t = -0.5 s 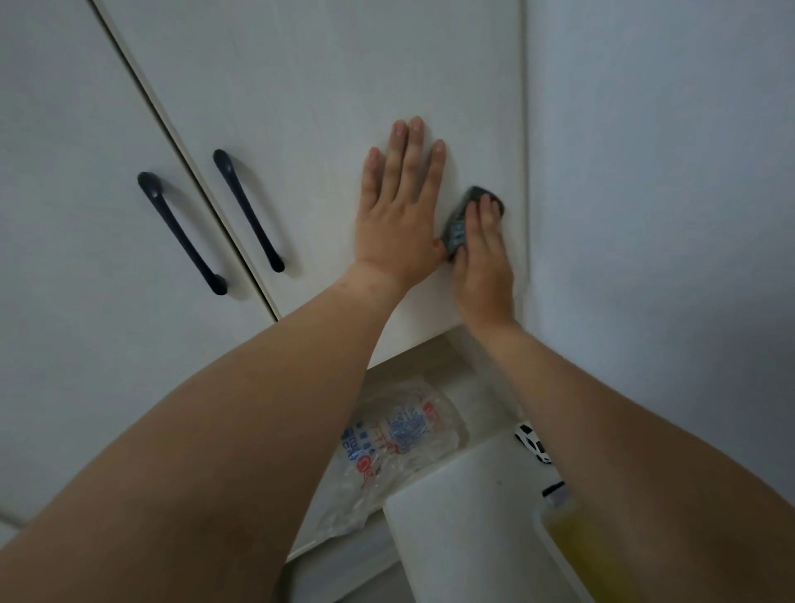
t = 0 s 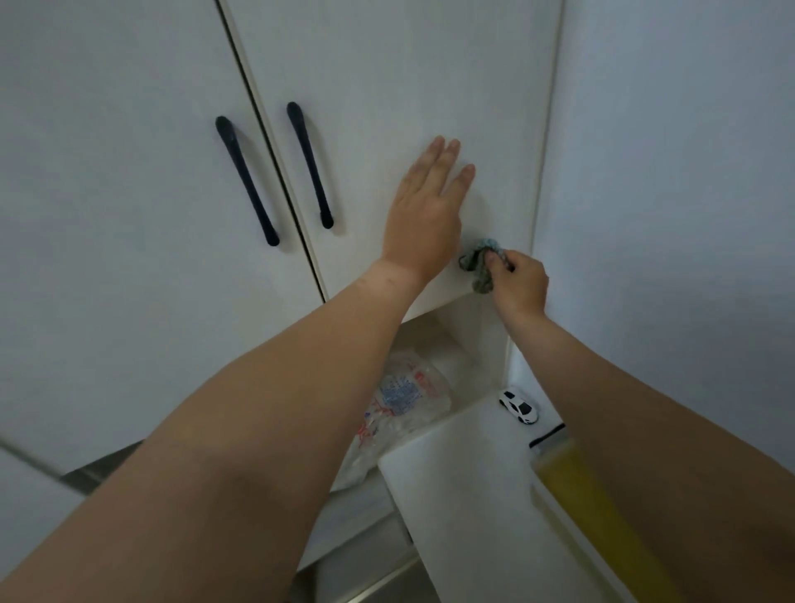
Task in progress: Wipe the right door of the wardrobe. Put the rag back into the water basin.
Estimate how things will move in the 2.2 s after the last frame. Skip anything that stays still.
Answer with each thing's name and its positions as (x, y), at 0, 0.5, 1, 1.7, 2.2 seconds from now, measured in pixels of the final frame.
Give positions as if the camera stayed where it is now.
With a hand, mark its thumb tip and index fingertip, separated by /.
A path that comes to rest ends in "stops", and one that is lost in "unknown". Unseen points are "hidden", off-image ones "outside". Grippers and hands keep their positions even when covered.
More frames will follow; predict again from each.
gray-green rag: (483, 264) (526, 368) (700, 595) (662, 539) (662, 528)
left hand: (436, 207)/(459, 167) (507, 356)/(513, 363) (642, 500)/(656, 507) (680, 480)/(694, 494) (634, 504)/(655, 488)
right hand: (491, 253)/(490, 275) (532, 368)/(529, 366) outside (706, 547)/(679, 533) (694, 540)/(707, 533)

